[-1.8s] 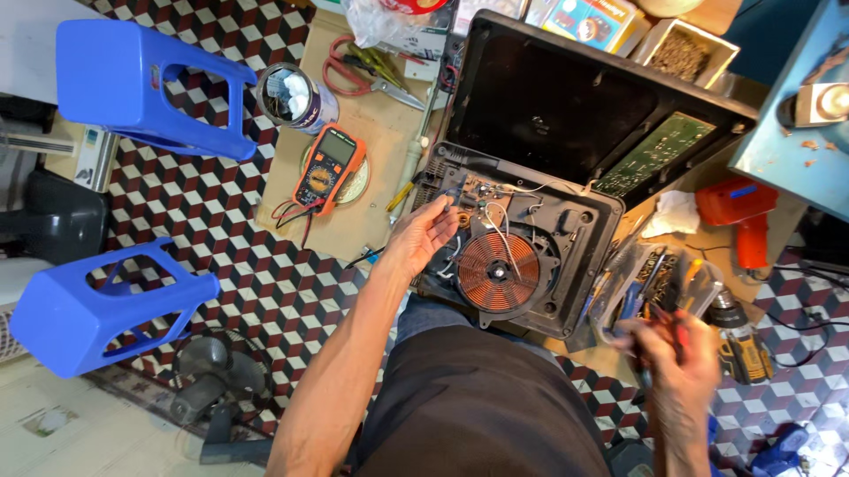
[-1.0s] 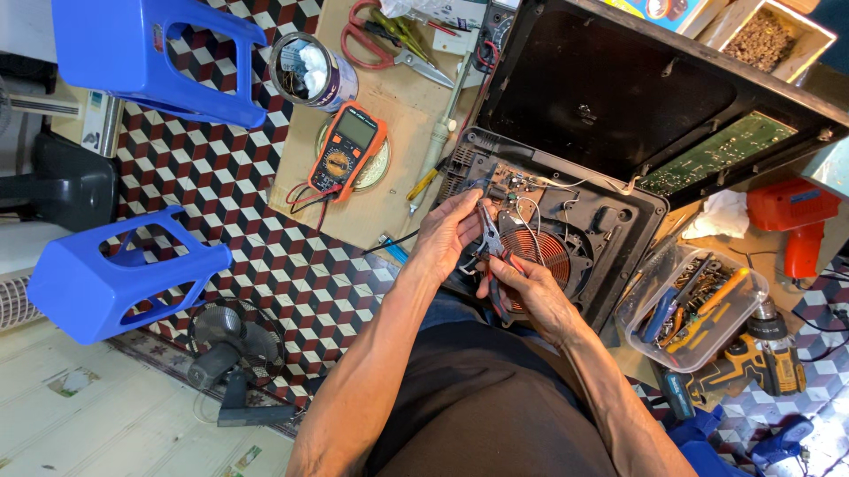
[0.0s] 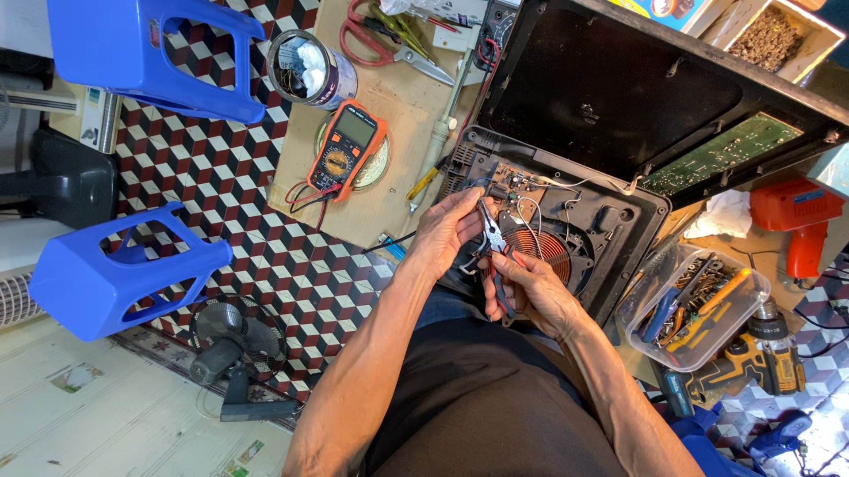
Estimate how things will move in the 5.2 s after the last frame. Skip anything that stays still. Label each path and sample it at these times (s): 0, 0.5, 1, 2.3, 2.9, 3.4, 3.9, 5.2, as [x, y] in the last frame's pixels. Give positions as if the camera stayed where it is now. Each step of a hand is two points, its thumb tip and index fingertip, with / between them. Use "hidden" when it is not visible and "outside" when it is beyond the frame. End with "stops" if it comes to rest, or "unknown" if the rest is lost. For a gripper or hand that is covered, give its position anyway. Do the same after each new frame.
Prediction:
red-handled needle-nose pliers: [500, 256] [501, 259] [501, 260] [493, 265] [501, 262] [523, 248] [466, 253] [444, 247]
black power cord: [398, 240] [401, 240] [402, 239] [397, 247] [381, 255] hidden hidden hidden
left hand: [472, 194]/[479, 193] [477, 198]/[485, 197] [479, 197]/[487, 196] [473, 205]/[480, 204] [455, 198]/[456, 185] [480, 216]/[481, 209] [473, 218]/[475, 217] [458, 203]/[463, 216]
right hand: [499, 255]/[485, 268] [499, 255]/[491, 279] [498, 256]/[491, 280] [490, 263]/[484, 286] [497, 263]/[497, 289] [520, 257]/[517, 277] [465, 259]/[443, 261] [442, 253]/[422, 249]

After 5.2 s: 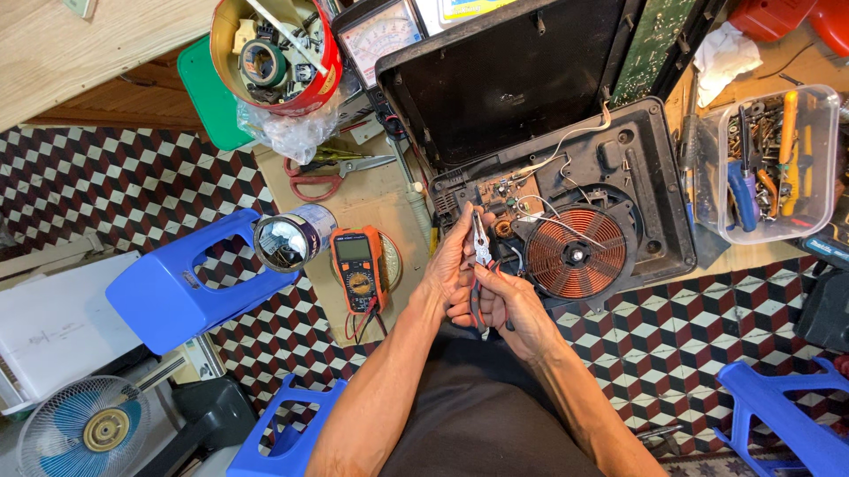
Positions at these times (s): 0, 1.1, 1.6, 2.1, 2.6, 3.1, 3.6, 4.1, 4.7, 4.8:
red-handled needle-nose pliers: [482, 262] [480, 264] [479, 264] [482, 260] [506, 280] [736, 166] stops
black power cord: hidden hidden hidden hidden hidden [444, 290] [446, 277] [451, 276] stops
left hand: [466, 209]/[481, 216] [462, 202]/[477, 209] [464, 201]/[476, 211] [465, 199]/[479, 214] [466, 201]/[480, 210] [444, 224]/[458, 218] [452, 228]/[443, 212] [460, 204]/[460, 197] [470, 200]/[471, 193] [472, 200]/[473, 193]
right hand: [486, 268]/[465, 279] [483, 263]/[464, 285] [483, 261]/[466, 286] [485, 260]/[471, 286] [519, 283]/[506, 304] [641, 200]/[643, 195] [466, 215]/[470, 228] [493, 221]/[484, 222] [505, 231]/[499, 232] [505, 232]/[500, 234]

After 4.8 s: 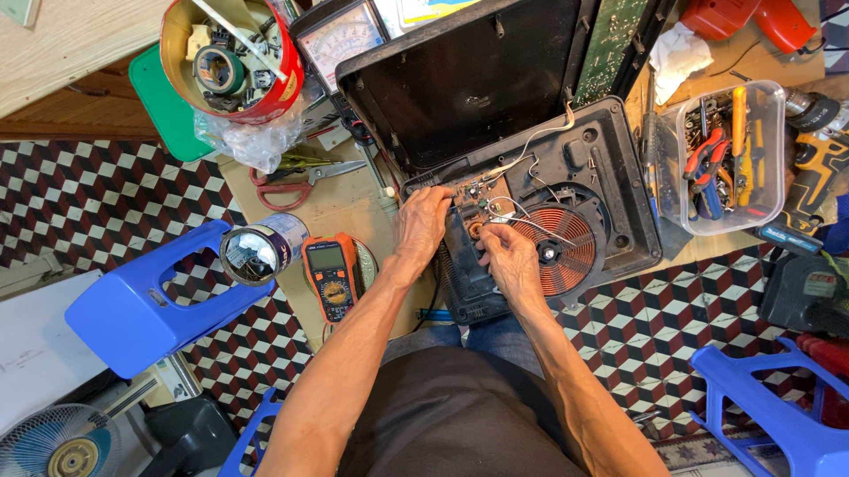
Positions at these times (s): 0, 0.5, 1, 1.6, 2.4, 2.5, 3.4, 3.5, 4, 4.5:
black power cord: [436, 284] [436, 281] [436, 281] [434, 283] [436, 279] [436, 277] [433, 283] [435, 283] [435, 294] [435, 304]
left hand: [447, 201]/[448, 194] [451, 199]/[454, 193] [451, 200]/[453, 192] [452, 204]/[451, 195] [447, 199]/[451, 189] [447, 200]/[449, 190] [447, 197]/[449, 191] [449, 201]/[449, 194] [444, 209]/[445, 212] [454, 221]/[450, 216]
right hand: [483, 233]/[477, 235] [485, 232]/[479, 233] [485, 231]/[479, 232] [480, 232]/[477, 234] [454, 195]/[454, 196] [456, 191]/[453, 195] [513, 212]/[505, 206] [536, 230]/[528, 224] [534, 273]/[530, 267] [536, 290]/[533, 284]

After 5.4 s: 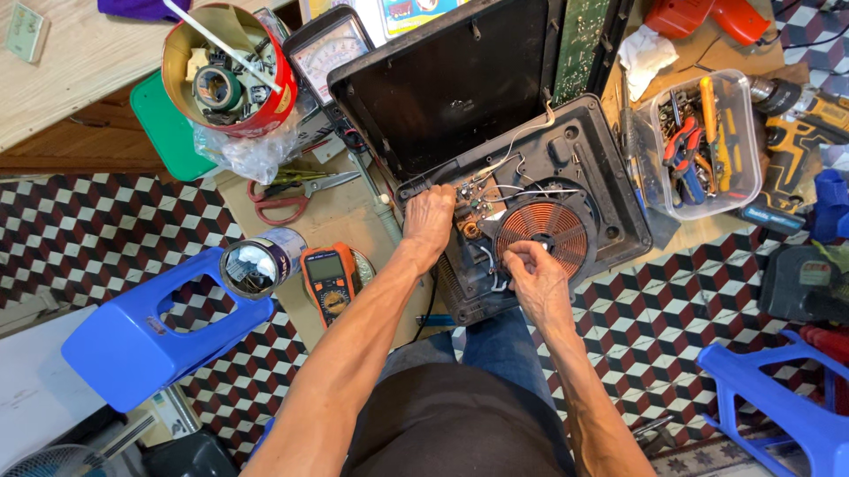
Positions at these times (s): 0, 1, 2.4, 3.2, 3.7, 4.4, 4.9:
black power cord: [434, 284] [389, 292] [389, 216] [384, 216] [384, 215] [393, 209] [396, 208]
left hand: [441, 203]/[445, 199] [384, 320]/[384, 318] [380, 217]/[384, 223] [372, 218]/[376, 217] [370, 216]/[375, 215] [386, 212]/[391, 215] [390, 209]/[393, 216]
right hand: [507, 254]/[507, 250] [429, 302]/[430, 295] [398, 209]/[404, 204] [395, 207]/[400, 204] [397, 209]/[402, 205] [395, 204]/[405, 203] [399, 201]/[411, 203]

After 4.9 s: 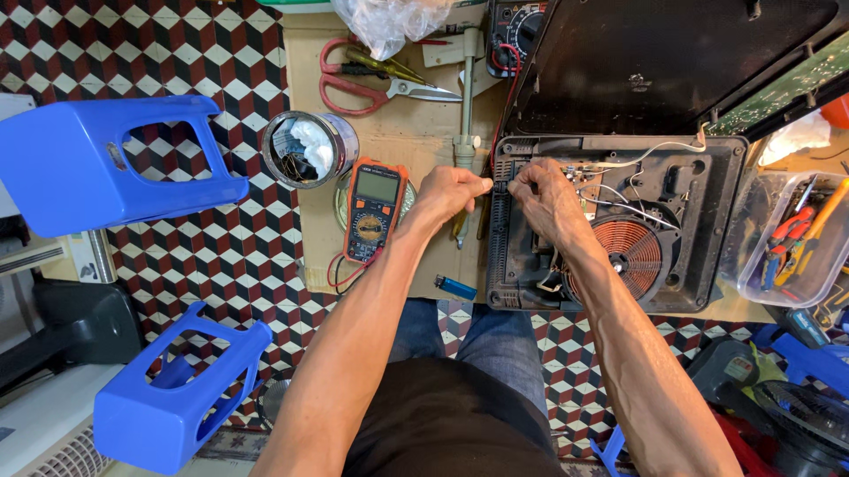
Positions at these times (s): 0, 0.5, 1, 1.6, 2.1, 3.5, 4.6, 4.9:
left hand: [489, 184]/[483, 191] [483, 185]/[489, 183] [486, 187]/[490, 183] [497, 201]/[488, 187] [496, 195]/[491, 186] [497, 196]/[490, 190] [485, 189]/[484, 190] [496, 187]/[489, 189]

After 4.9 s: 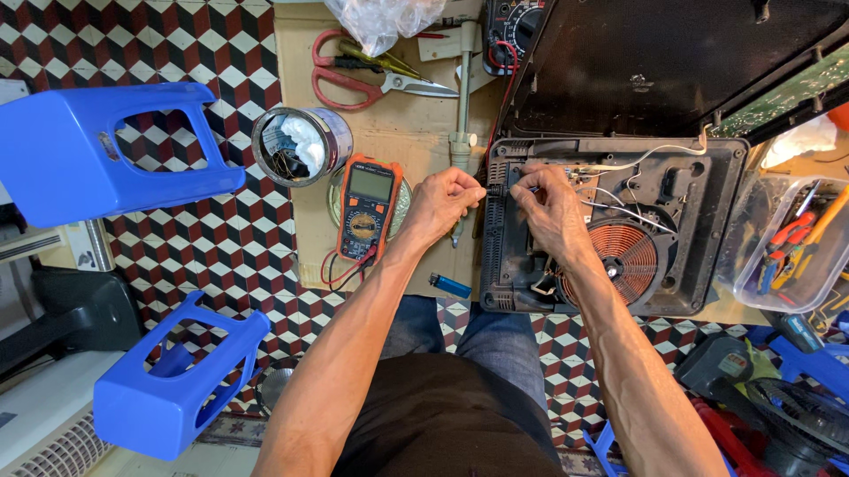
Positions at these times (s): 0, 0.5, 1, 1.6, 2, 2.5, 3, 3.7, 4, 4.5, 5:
black power cord: [495, 192] [495, 191] [494, 190] [495, 187] [495, 190] [510, 191] [511, 188] [508, 186] [504, 185] [507, 187] [516, 188]
left hand: [484, 192]/[477, 192] [483, 190]/[475, 192] [484, 191]/[480, 192] [485, 187]/[486, 186] [480, 194]/[480, 182] [503, 192]/[492, 184] [503, 188]/[497, 180] [501, 185]/[493, 179] [498, 185]/[488, 178] [501, 187]/[493, 182] [511, 188]/[498, 183]

